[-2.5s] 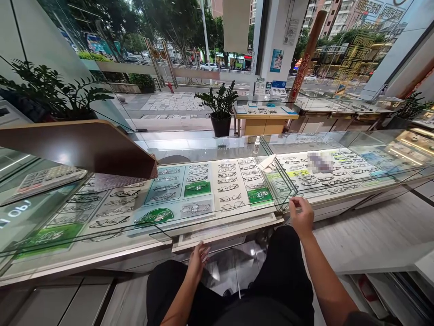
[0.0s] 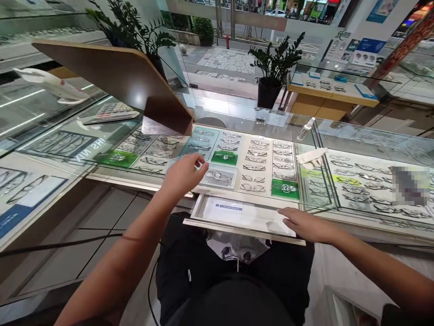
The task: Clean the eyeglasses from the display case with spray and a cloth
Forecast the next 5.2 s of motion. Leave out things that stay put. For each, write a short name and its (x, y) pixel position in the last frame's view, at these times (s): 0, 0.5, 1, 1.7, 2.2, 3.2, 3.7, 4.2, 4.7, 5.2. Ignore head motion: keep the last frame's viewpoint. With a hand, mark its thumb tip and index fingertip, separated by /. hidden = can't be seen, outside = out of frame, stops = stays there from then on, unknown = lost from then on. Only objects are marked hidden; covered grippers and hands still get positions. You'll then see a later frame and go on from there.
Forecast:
dark thin-framed eyeglasses: hidden hidden hidden hidden hidden hidden (280, 175) (280, 175) (281, 171) (252, 183)
left hand: (207, 165)/(204, 165) (214, 149)/(204, 144) stops
right hand: (278, 217)/(276, 206) (287, 188)/(286, 184) (284, 195)/(282, 197) (282, 189)/(283, 192) (287, 183)/(286, 181) (280, 176)/(279, 170) (279, 177)/(277, 166) (284, 173)/(283, 173) (281, 170)/(281, 171) (258, 183)/(257, 183)

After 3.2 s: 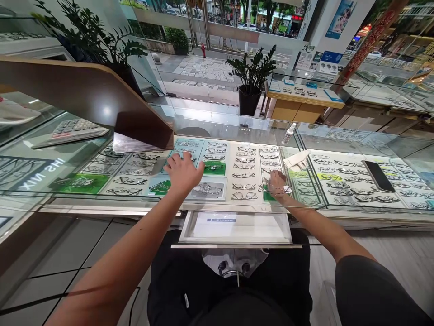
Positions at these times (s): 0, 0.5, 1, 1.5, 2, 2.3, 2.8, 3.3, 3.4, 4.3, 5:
dark thin-framed eyeglasses: hidden (270, 180) (270, 180) (271, 176) (244, 192) (231, 247) (267, 159) (266, 169) (266, 169) (272, 167) (270, 166)
right hand: (271, 181)/(269, 175) (270, 182)/(266, 172) (274, 178)/(273, 177) (271, 175)/(271, 176) (250, 191)/(249, 192) (243, 247)/(244, 242) (278, 165)/(279, 163) (273, 174)/(275, 174) (272, 175)/(274, 175) (280, 172)/(280, 172) (275, 170)/(271, 171)

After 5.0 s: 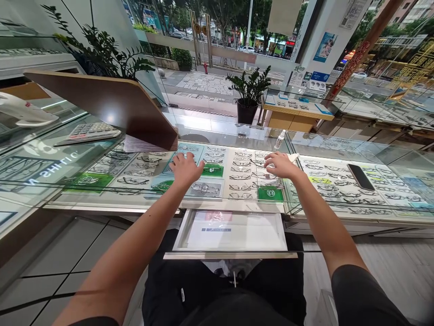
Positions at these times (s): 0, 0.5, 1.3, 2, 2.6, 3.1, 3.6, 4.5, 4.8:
cream cleaning cloth: (294, 158) (284, 160) (232, 173) (188, 157) (188, 153) stops
thin metal-framed eyeglasses: hidden hidden hidden hidden hidden (265, 167) (246, 177) (263, 155) (264, 158)
left hand: (202, 161)/(193, 157) (202, 161)/(193, 157) (230, 157)/(238, 167) (194, 155)/(191, 163) (191, 154)/(188, 163) stops
right hand: (267, 169)/(264, 171) (282, 159)/(278, 157) (245, 167)/(235, 167) (208, 230)/(213, 232) unknown

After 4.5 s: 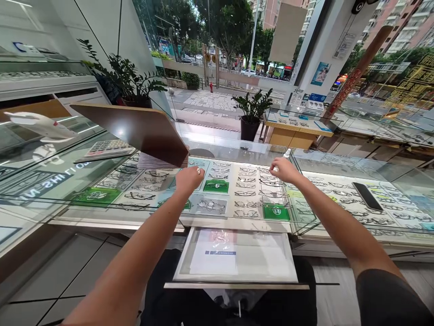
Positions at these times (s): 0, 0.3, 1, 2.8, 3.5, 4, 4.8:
thin light-framed eyeglasses: hidden hidden hidden (263, 180) (252, 190) (269, 161) (270, 171)
right hand: (271, 171)/(271, 174) (273, 173)/(273, 175) (237, 232)/(241, 235) (252, 186)/(249, 178) (255, 198)/(247, 194) (271, 162)/(270, 166) (270, 170)/(271, 172)

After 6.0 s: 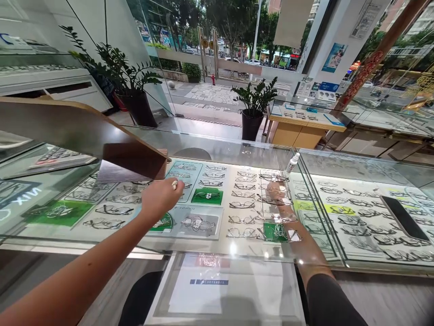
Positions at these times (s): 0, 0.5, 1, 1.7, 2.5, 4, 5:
cream cleaning cloth: (175, 184) (175, 184) (178, 182) (179, 181) (179, 181) (180, 182) (160, 194)
rimless eyeglasses: (273, 183) (270, 182) (266, 177) (259, 166) (271, 169) (274, 174) (274, 174)
thin wire-framed eyeglasses: hidden hidden hidden hidden (242, 222) (240, 230) (218, 277)
left hand: (180, 181)/(176, 193) (180, 181)/(176, 194) (181, 181)/(178, 190) (182, 181)/(179, 190) (182, 180)/(179, 189) (182, 180)/(181, 187) (166, 195)/(166, 201)

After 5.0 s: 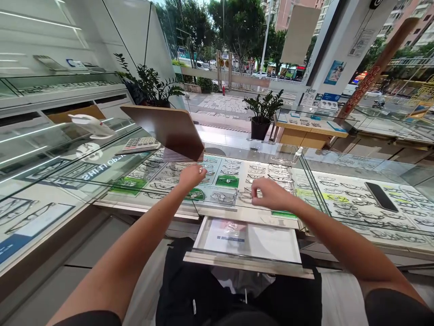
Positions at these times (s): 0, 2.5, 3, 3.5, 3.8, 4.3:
thin wire-framed eyeglasses: (249, 195) (252, 184) (252, 184) (252, 184) (252, 184) hidden
black-framed eyeglasses: hidden (256, 175) (254, 180) (248, 203) (241, 241) (247, 175)
right hand: (254, 201)/(255, 201) (253, 187)/(253, 182) (249, 186)/(249, 183) (250, 212)/(251, 210) (252, 244)/(253, 240) (254, 179)/(255, 178)

